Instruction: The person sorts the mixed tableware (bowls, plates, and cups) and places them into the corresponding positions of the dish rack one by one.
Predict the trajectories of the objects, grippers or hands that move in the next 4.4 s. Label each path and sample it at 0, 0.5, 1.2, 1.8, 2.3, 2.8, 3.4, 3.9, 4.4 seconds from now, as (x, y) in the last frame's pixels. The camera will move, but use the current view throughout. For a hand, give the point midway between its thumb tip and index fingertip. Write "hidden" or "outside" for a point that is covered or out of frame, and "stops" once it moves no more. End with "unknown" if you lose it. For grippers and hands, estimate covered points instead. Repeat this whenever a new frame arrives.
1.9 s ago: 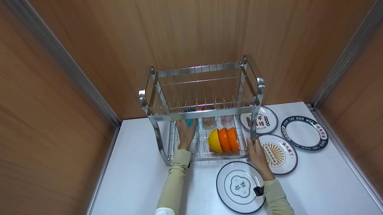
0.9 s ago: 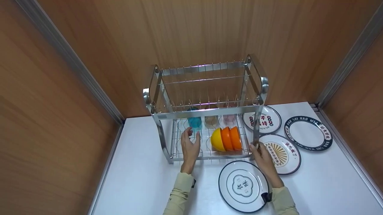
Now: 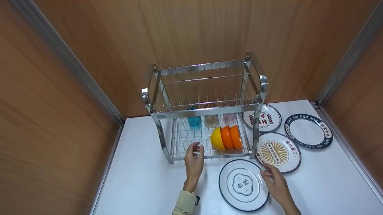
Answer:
white plate with black flower emblem: (244, 185) (243, 185) (245, 184) (238, 180) (234, 177) (233, 176) (230, 173) (220, 164) (209, 158)
left hand: (199, 145) (200, 149) (203, 153) (207, 154) (214, 157) (215, 158) (217, 158) (209, 155) (195, 154)
right hand: (260, 167) (260, 178) (263, 173) (258, 168) (254, 165) (251, 161) (245, 161) (254, 151) (253, 141)

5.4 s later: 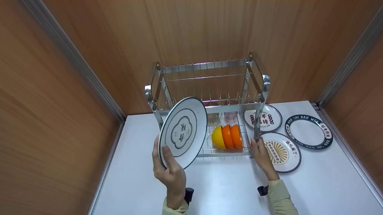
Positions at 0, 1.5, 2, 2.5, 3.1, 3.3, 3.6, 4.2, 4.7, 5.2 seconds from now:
white plate with black flower emblem: (183, 133) (138, 108) (145, 95) (157, 81) (169, 71) (169, 71) (169, 72) (168, 75) stops
left hand: (162, 141) (115, 122) (124, 106) (144, 85) (161, 69) (162, 68) (161, 65) (157, 66) (156, 68) (157, 72)
right hand: (250, 141) (249, 140) (249, 141) (249, 141) (249, 141) (249, 141) (249, 142) (249, 142) (250, 141) (269, 146)

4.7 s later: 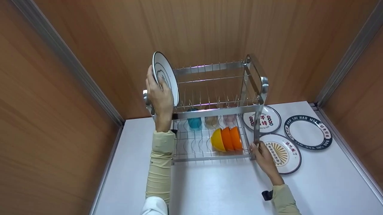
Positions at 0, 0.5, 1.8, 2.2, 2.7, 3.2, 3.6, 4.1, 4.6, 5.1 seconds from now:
white plate with yellow sunburst: (278, 154) (278, 154) (278, 154) (282, 160) (281, 168) (283, 174) (278, 175) (267, 176) (251, 176) (243, 175)
left hand: (154, 72) (155, 76) (167, 114) (172, 125) (176, 137) (183, 144) (187, 147) (197, 152) (212, 154) (222, 157)
right hand: (249, 144) (269, 147) (298, 162) (306, 164) (306, 168) (307, 172) (299, 168) (286, 165) (267, 161) (259, 158)

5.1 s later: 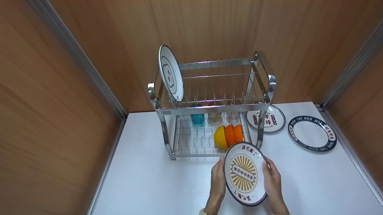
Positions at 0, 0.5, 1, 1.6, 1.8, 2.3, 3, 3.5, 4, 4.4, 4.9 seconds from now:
white plate with yellow sunburst: (245, 173) (243, 171) (238, 167) (221, 158) (215, 155) (201, 152) (171, 140) (147, 132) (136, 119) (137, 109) (143, 95)
left hand: (225, 154) (228, 158) (227, 157) (210, 153) (203, 153) (184, 155) (152, 151) (131, 146) (123, 134) (124, 122) (129, 101)
right hand: (261, 157) (259, 154) (251, 154) (259, 145) (258, 143) (255, 139) (252, 140) stops

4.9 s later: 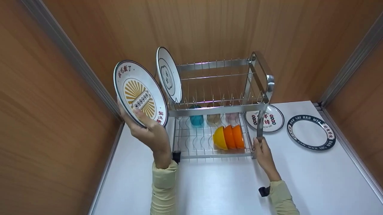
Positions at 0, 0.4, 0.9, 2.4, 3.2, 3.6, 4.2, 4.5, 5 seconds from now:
white plate with yellow sunburst: (141, 97) (145, 85) (152, 74) (154, 72) (154, 72) (154, 72) stops
left hand: (127, 104) (133, 85) (144, 74) (143, 72) (144, 74) (145, 76) (148, 90) (155, 99) (169, 114)
right hand: (252, 141) (252, 141) (252, 141) (252, 141) (259, 142) (289, 143) (319, 150) stops

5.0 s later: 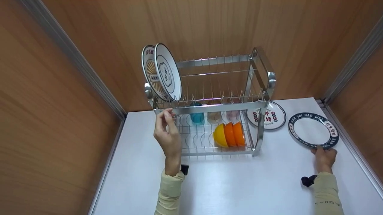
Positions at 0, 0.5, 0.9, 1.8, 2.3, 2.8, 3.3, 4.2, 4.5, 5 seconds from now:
plate with dark lettered rim: (313, 131) (312, 138) (311, 139) (308, 153) (302, 161) (290, 166) (276, 171) (264, 170) (261, 168) (259, 165)
left hand: (168, 112) (178, 122) (186, 127) (202, 138) (211, 144) (222, 149) (233, 152) (251, 157) (248, 157) (249, 160)
right hand: (320, 147) (330, 151) (331, 151) (333, 159) (324, 162) (310, 162) (295, 161) (280, 156) (276, 152) (269, 149)

